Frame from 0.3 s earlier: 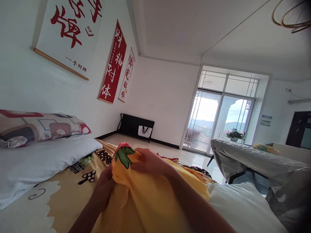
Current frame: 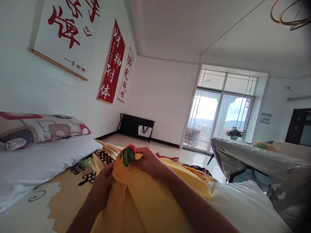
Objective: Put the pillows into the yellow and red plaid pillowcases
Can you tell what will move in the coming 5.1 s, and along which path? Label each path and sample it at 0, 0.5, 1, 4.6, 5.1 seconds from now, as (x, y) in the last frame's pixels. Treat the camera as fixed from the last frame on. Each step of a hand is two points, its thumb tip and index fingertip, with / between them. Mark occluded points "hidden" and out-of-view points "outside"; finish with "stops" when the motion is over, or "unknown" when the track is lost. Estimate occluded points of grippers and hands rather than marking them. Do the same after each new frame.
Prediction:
yellow carrot-print pillowcase: (151, 197) (153, 194) (148, 200) (160, 183) (158, 183)
white pillow insert: (236, 207) (237, 207) (231, 205) (231, 207) (228, 206)
left hand: (123, 173)/(125, 163) (125, 180)/(126, 168) (115, 182)/(109, 175) unknown
right hand: (124, 164)/(128, 163) (139, 160)/(140, 163) (130, 162)/(123, 164) (123, 171)/(127, 176) (123, 170)/(127, 175)

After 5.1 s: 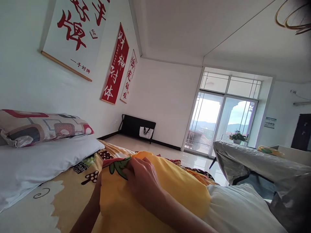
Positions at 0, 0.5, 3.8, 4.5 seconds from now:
yellow carrot-print pillowcase: (163, 184) (165, 183) outside (147, 204)
white pillow insert: (236, 210) (238, 211) outside outside
right hand: (128, 171)/(132, 175) (127, 170)/(130, 174) (195, 191)/(202, 193) (211, 181)/(203, 172)

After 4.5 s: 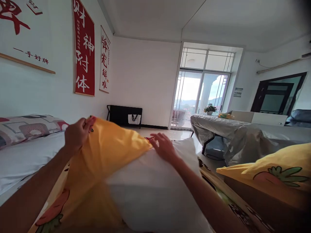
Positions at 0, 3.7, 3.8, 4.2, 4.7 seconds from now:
yellow carrot-print pillowcase: (100, 167) (88, 174) (85, 175) (68, 189) (88, 196)
white pillow insert: (153, 191) hidden hidden (142, 174) (143, 174)
left hand: (92, 120)/(88, 126) (106, 193)/(105, 181) (105, 197)/(103, 185) (107, 206)/(115, 204) (109, 171)/(116, 166)

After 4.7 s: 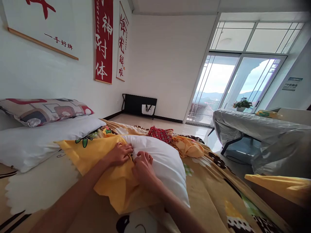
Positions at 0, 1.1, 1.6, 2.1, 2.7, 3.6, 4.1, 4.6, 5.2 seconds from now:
yellow carrot-print pillowcase: (109, 175) (102, 167) (101, 164) (95, 167) (95, 165) (101, 156) (102, 158) (145, 146) (139, 148)
white pillow insert: (160, 165) (152, 149) (153, 159) (155, 169) (152, 182) (166, 180) (182, 181) (197, 181) (206, 179)
left hand: (127, 157)/(134, 153) (149, 178)/(148, 175) (144, 176)/(144, 181) (128, 166)/(124, 171) (123, 178)/(119, 183) (151, 148)/(152, 148) (165, 157)/(166, 156) (180, 163)/(180, 163) (179, 166)/(181, 165)
right hand: (135, 170)/(134, 167) (141, 158)/(133, 158) unknown

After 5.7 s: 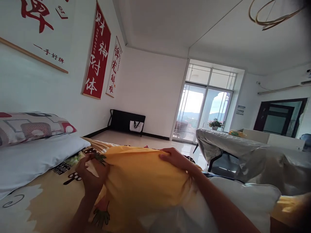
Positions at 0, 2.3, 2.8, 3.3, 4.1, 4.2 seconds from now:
yellow carrot-print pillowcase: (141, 180) (138, 190) (139, 192) (150, 182) stops
white pillow insert: (221, 204) (212, 196) (208, 195) (210, 196) (207, 199) (206, 198)
right hand: (159, 155)/(159, 160) (114, 156)/(119, 163) (124, 149)/(129, 159) (122, 179)/(119, 179) (116, 171)/(115, 178) (118, 169)/(113, 163)

